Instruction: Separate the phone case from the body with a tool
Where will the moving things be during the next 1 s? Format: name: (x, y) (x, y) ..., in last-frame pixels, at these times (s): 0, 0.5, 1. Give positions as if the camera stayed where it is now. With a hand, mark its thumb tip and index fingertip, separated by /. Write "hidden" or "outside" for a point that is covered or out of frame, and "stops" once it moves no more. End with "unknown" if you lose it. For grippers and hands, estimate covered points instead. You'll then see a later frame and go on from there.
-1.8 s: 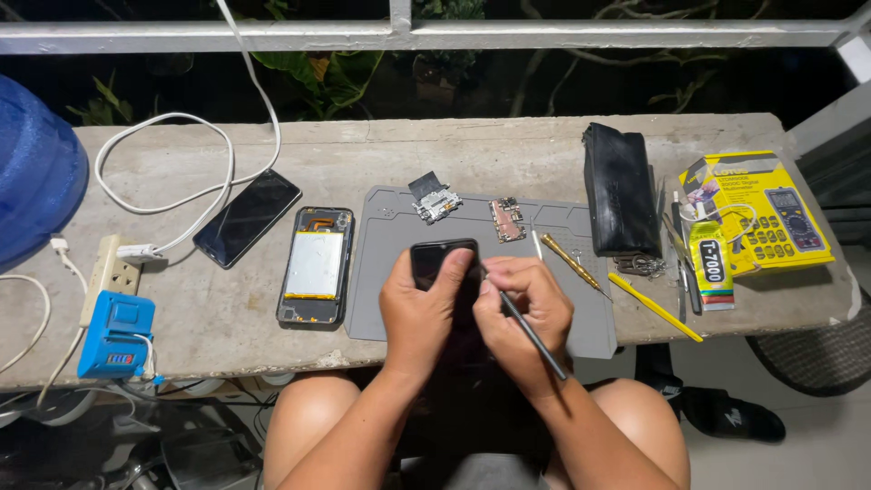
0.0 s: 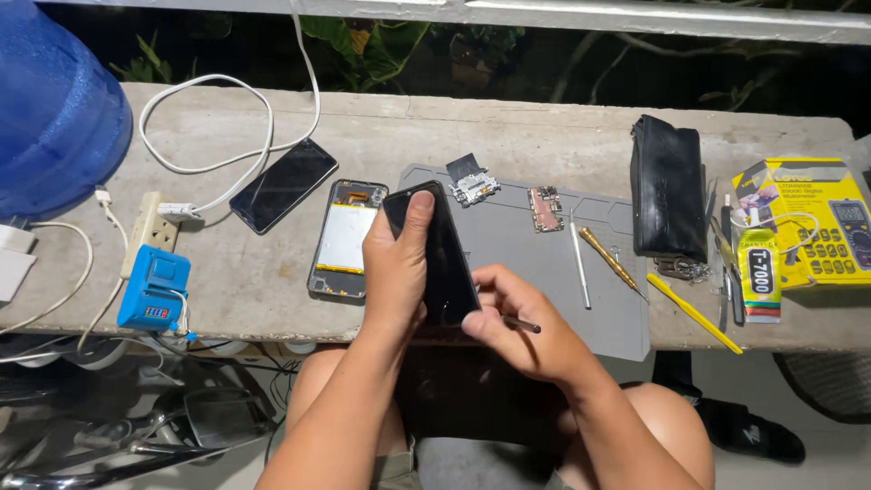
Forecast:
black smartphone: (435, 255) (430, 254) (468, 278)
thin black pry tool: (506, 320) (566, 273) (532, 251)
left hand: (320, 220)/(325, 231) (319, 217)/(326, 228) (363, 231)/(370, 242)
right hand: (625, 280)/(618, 294) (688, 253)/(681, 266) (676, 260)/(672, 272)

